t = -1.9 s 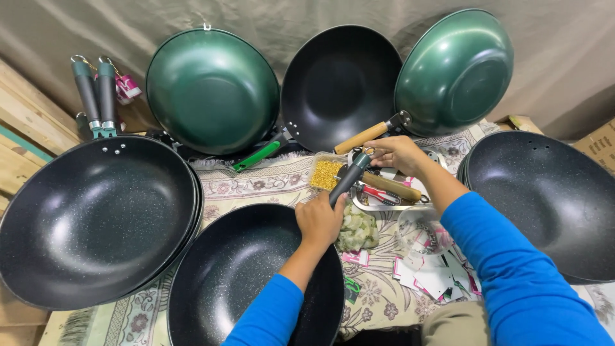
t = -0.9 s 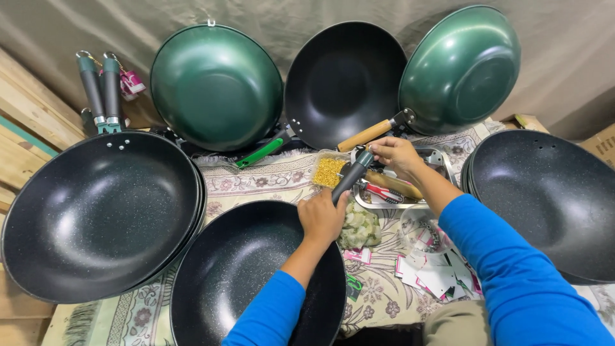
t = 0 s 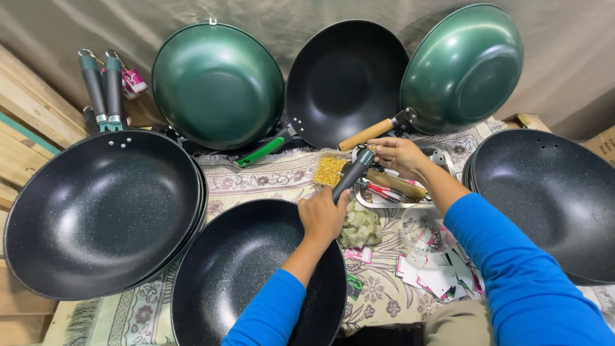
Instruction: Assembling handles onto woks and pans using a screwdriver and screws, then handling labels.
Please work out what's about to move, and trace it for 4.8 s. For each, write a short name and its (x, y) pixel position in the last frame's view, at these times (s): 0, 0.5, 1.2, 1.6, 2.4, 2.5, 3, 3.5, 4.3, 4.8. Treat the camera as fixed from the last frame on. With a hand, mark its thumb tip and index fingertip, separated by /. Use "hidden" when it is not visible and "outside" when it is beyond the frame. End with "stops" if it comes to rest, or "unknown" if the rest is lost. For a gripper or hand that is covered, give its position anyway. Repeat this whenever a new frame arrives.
right hand: (374, 149)/(370, 141) (369, 145)/(370, 144) (368, 140)/(370, 142) (375, 153)/(368, 142) (369, 145)/(375, 159) (368, 143)/(374, 158) (380, 161)/(372, 144) (379, 159)/(371, 145) (368, 142)/(375, 155) (381, 158)/(370, 148)

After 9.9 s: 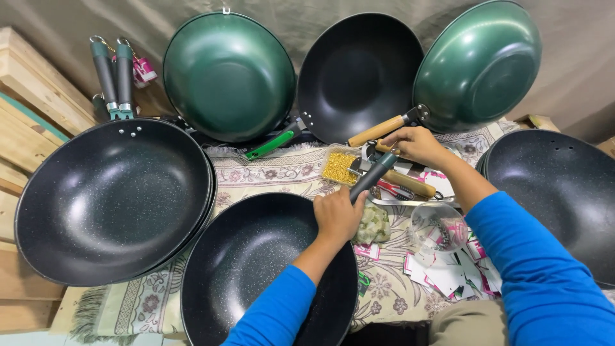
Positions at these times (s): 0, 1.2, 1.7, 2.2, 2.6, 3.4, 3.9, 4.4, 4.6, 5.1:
right hand: (397, 145)/(384, 143) (403, 162)/(390, 151) (400, 160)/(392, 152) (395, 155)/(389, 150) (393, 150)/(391, 149) (390, 147)/(391, 150) (391, 149)/(391, 155) stops

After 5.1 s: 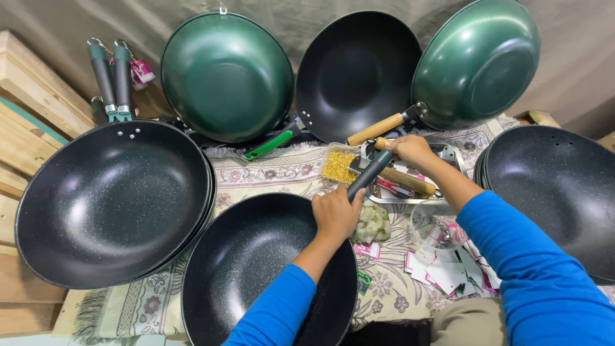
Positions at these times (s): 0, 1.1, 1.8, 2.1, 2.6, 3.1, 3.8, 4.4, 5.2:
black speckled wok with grey-green handle: (269, 274) (274, 266) (282, 261) stops
metal hanging ring screw: (392, 147) hidden (413, 155) stops
small gold ball chain: hidden hidden hidden (335, 155) (365, 156) (400, 178) (428, 187) (434, 180) (470, 171)
left hand: (365, 190)/(347, 199) (369, 190)/(353, 193) (328, 170)/(326, 169) (337, 163)/(332, 156) (351, 159)/(359, 163) (385, 178)/(381, 180) (429, 188)/(423, 193) (435, 181)/(430, 184) (460, 204)/(456, 189)
right hand: (385, 145)/(391, 152) (374, 137)/(378, 136) (337, 164)/(342, 163) (341, 152)/(339, 151) (371, 153)/(374, 157) (418, 182)/(415, 180) (435, 196)/(430, 186) (440, 186)/(437, 181) (476, 169)/(473, 168)

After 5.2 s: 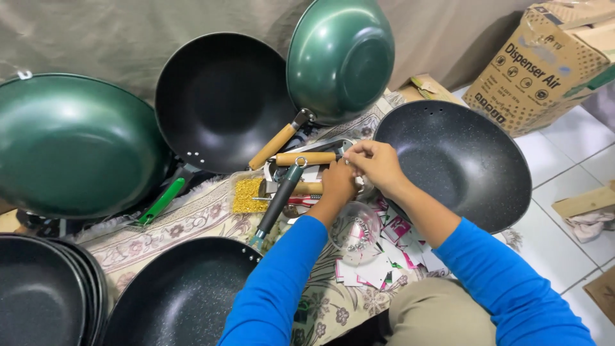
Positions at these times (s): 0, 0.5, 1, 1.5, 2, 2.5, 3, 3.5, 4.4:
small gold ball chain: (346, 159) (348, 156) (339, 174) (298, 205) (291, 213) (297, 208) (295, 214) stops
pink and white label tag: hidden (357, 179) (310, 179) (288, 213) (288, 207) (295, 205) (297, 212) stops
left hand: (358, 185)/(351, 172) (355, 175)/(350, 169) (312, 180)/(300, 166) (292, 214)/(274, 202) (286, 213)/(289, 204) (292, 219)/(295, 209) (293, 222)/(301, 218) (293, 222)/(300, 219) (295, 219)/(285, 206)
right hand: (350, 156)/(348, 155) (351, 155)/(349, 153) (341, 173)/(341, 171) (300, 207)/(300, 204) (290, 213)/(290, 212) (299, 202)/(299, 200) (299, 207)/(297, 204) (297, 211)/(296, 207) (298, 212)/(297, 210)

